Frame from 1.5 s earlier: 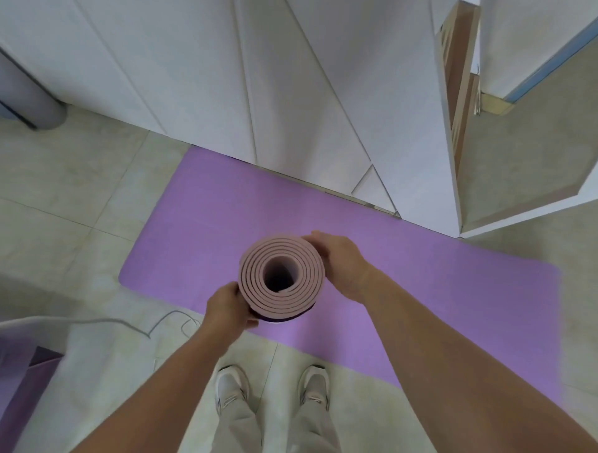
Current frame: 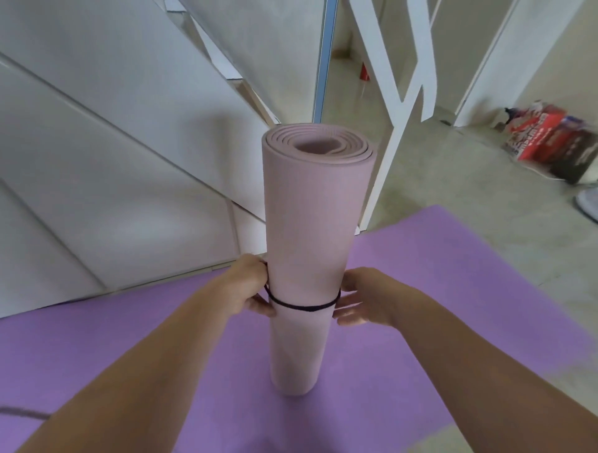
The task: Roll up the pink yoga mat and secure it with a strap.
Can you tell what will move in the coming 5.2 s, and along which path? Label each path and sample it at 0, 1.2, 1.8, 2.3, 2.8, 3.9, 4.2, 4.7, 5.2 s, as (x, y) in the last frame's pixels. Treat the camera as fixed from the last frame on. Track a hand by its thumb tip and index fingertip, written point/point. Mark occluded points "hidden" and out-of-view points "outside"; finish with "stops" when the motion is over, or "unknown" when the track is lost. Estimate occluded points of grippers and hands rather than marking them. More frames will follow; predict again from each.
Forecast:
pink yoga mat: (305, 271) (322, 260) (317, 256) (140, 35) hidden hidden hidden hidden hidden
black elastic strap: (304, 307) (316, 292) (323, 293) (193, 165) hidden hidden hidden hidden hidden
left hand: (267, 282)/(290, 285) (284, 284)/(291, 285) (329, 275)/(314, 230) unknown
right hand: (341, 289)/(332, 292) (349, 297)/(360, 297) (346, 264)/(325, 234) unknown

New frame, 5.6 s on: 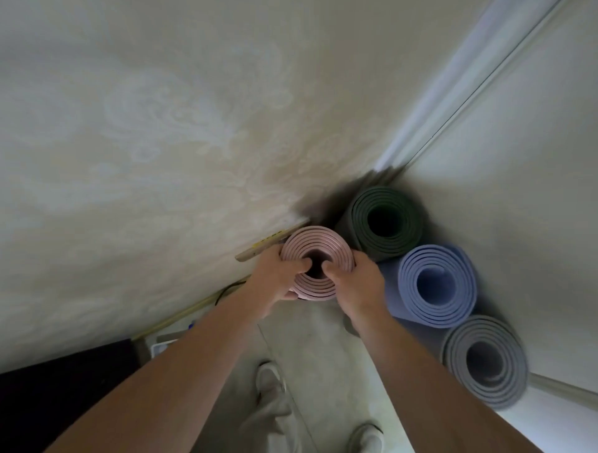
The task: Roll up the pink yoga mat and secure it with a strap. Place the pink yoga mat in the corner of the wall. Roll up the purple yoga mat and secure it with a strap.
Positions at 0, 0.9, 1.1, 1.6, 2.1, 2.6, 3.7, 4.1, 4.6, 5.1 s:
pink yoga mat: (316, 265) (319, 274) (314, 281) (314, 281) (314, 281) (314, 281) hidden hidden hidden hidden
left hand: (311, 264)/(298, 244) (320, 262)/(290, 257) (310, 265)/(281, 257) unknown
right hand: (325, 261)/(336, 258) (367, 273)/(361, 296) (381, 283)/(376, 300) outside unknown

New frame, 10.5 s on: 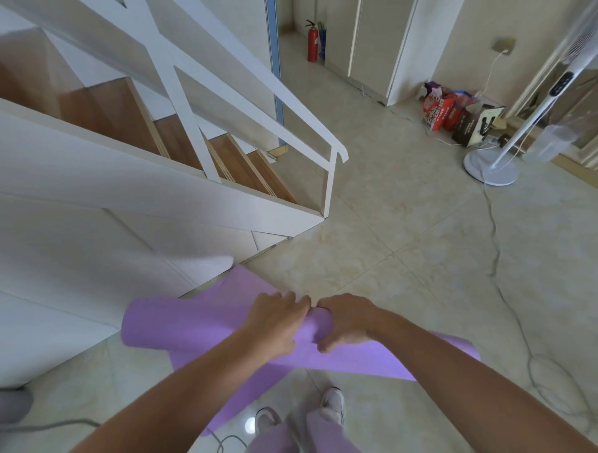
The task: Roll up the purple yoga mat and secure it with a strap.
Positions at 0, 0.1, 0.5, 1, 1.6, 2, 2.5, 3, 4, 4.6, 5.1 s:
purple yoga mat: (304, 341) (302, 335) (305, 334) (300, 322) (286, 310) (241, 280) (91, 263) outside (99, 389) (112, 423) (86, 426)
left hand: (289, 331)/(301, 300) (287, 335)/(293, 308) (287, 319)/(298, 291) (278, 313)/(287, 282) (259, 309)/(258, 275) (220, 280)/(208, 237) (56, 276)/(16, 230) outside outside/(52, 380) outside/(38, 387) outside
right hand: (319, 351)/(319, 323) (323, 353)/(316, 309) (323, 346)/(319, 309) (319, 333)/(314, 298) (303, 313)/(287, 274) (254, 271)/(247, 236) (99, 254)/(60, 205) (19, 221)/outside (152, 357)/(80, 324) (145, 397)/(94, 361) (117, 379)/(41, 361)

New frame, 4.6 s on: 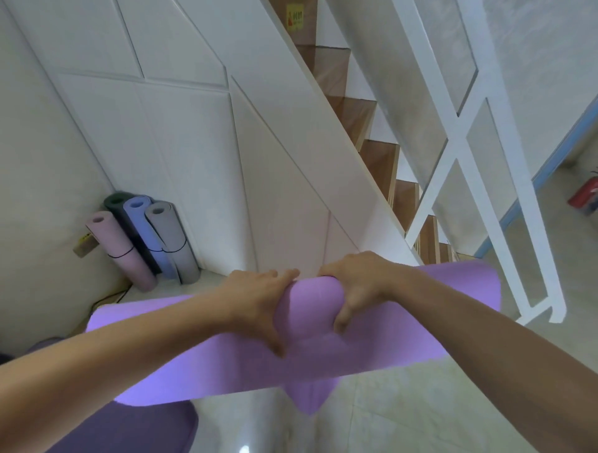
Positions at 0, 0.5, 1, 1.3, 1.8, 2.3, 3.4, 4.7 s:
purple yoga mat: (308, 327) (298, 316) (275, 286) (253, 263) (262, 243) (270, 251) (294, 279) (287, 277)
left hand: (283, 348)/(295, 278) (277, 336)/(276, 270) (252, 307)/(251, 249) (238, 267)/(238, 249) (250, 250)/(246, 235) (263, 250)/(254, 241) (290, 279)/(275, 261) (271, 283)/(271, 255)
right hand: (334, 331)/(320, 289) (326, 308)/(302, 267) (294, 278)/(273, 252) (281, 265)/(246, 225) (283, 253)/(251, 216) (290, 254)/(254, 218) (315, 276)/(273, 236) (313, 276)/(280, 233)

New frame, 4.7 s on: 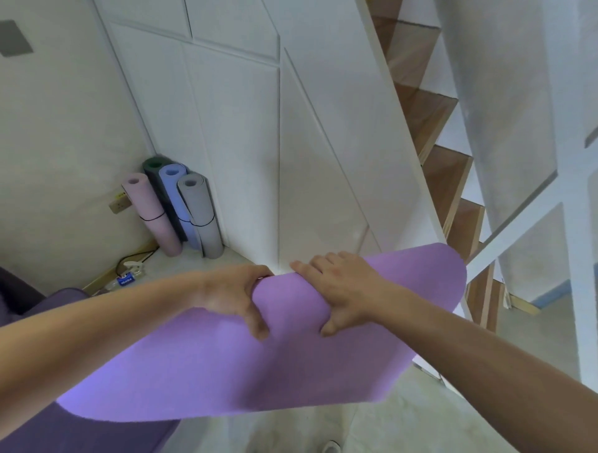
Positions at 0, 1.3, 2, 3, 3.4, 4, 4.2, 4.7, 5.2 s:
purple yoga mat: (290, 327) (299, 292) (309, 280) (273, 274) (273, 283) (268, 273) (259, 269) (252, 257) (238, 213)
left hand: (264, 339)/(278, 290) (297, 296)/(290, 244) (295, 305)/(290, 226) (263, 284)/(263, 247) (259, 300)/(263, 221) (263, 277)/(258, 241) (262, 264)/(244, 231) (251, 280)/(255, 257) (248, 213)/(212, 170)
right hand: (324, 332)/(296, 263) (330, 284)/(296, 237) (330, 274)/(301, 229) (312, 283)/(280, 219) (289, 276)/(279, 233) (313, 263)/(279, 215) (286, 253)/(315, 219) (268, 221)/(275, 220) (238, 237)/(254, 195)

